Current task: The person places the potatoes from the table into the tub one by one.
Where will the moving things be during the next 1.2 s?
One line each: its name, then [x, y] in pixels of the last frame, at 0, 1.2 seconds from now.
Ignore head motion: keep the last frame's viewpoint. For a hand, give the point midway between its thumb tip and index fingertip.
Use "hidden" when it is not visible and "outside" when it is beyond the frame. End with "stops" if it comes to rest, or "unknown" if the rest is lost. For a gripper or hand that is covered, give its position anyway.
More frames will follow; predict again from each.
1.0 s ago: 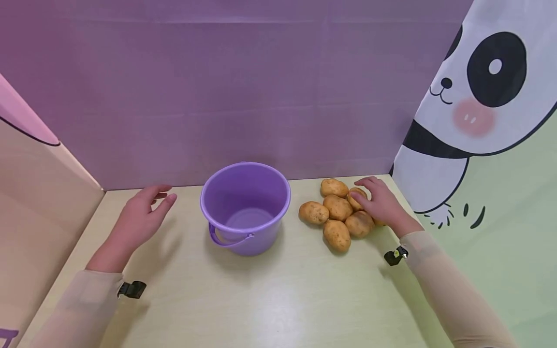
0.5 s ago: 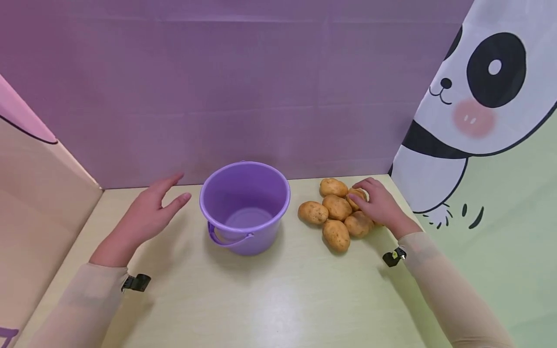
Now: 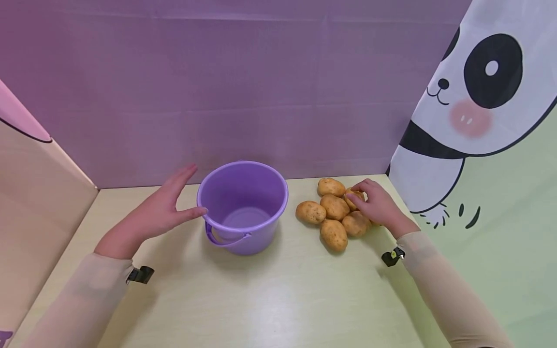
left hand: [196, 186] [214, 194]

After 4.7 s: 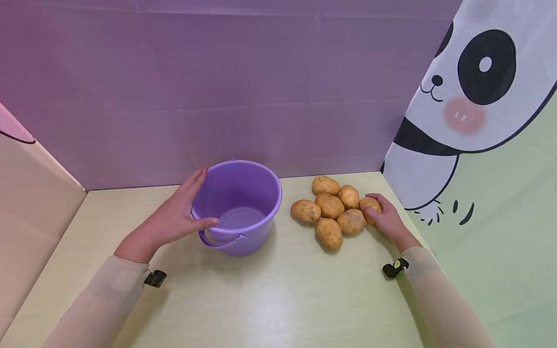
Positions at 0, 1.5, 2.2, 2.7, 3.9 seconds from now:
yellow-brown potato: [370, 208] [356, 185] [336, 176] [320, 170] [272, 161]
right hand: [354, 200] [340, 179] [319, 172] [302, 167] [254, 159]

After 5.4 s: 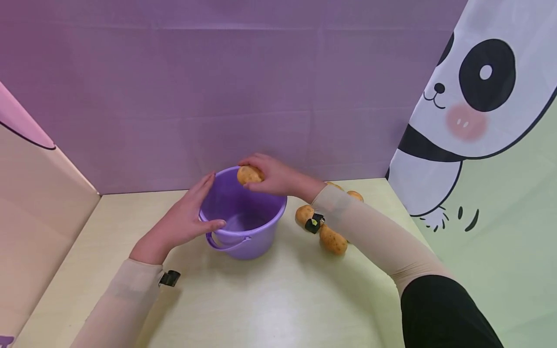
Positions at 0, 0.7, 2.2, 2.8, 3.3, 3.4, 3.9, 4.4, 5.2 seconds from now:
yellow-brown potato: [251, 176] [238, 229] stops
right hand: [235, 176] [235, 177] [297, 195] [310, 214] [314, 223] [315, 225] [314, 230] [312, 235] [315, 235]

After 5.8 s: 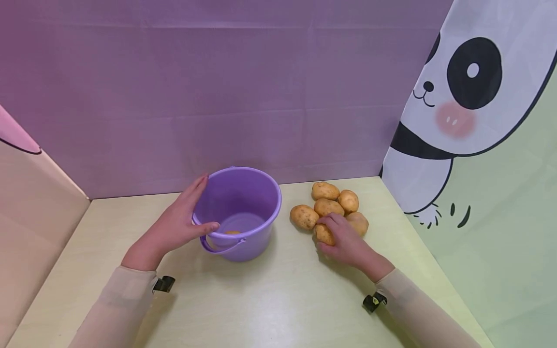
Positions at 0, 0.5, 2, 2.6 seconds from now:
oblong yellow-brown potato: [326, 234] [325, 228] [311, 198] [306, 184]
right hand: [309, 232] [309, 227] [294, 196] [287, 183]

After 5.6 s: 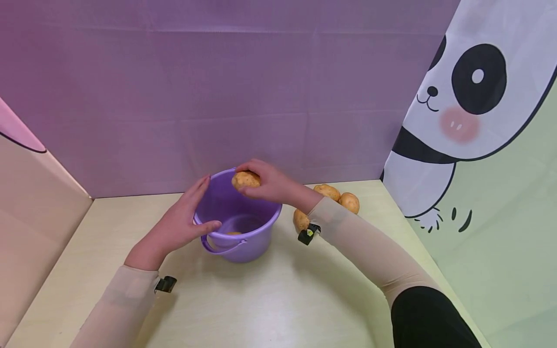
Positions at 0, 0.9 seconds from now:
oblong yellow-brown potato: [247, 181] [244, 221]

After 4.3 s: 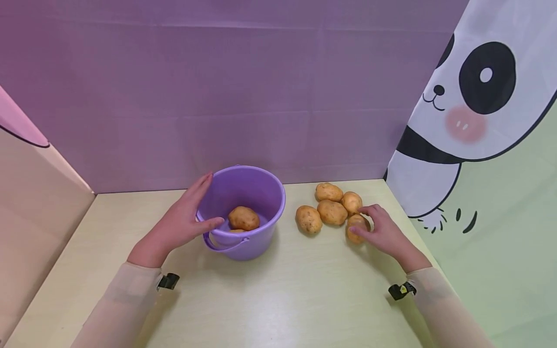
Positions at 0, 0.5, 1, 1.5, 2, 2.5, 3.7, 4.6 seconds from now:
round potato with grayish patch: [358, 229] [357, 229] [356, 229] [355, 229] [354, 228] [352, 224] [345, 210] [322, 193]
right hand: [344, 219] [342, 222] [341, 225] [339, 226] [338, 225] [337, 221] [328, 207] [306, 194]

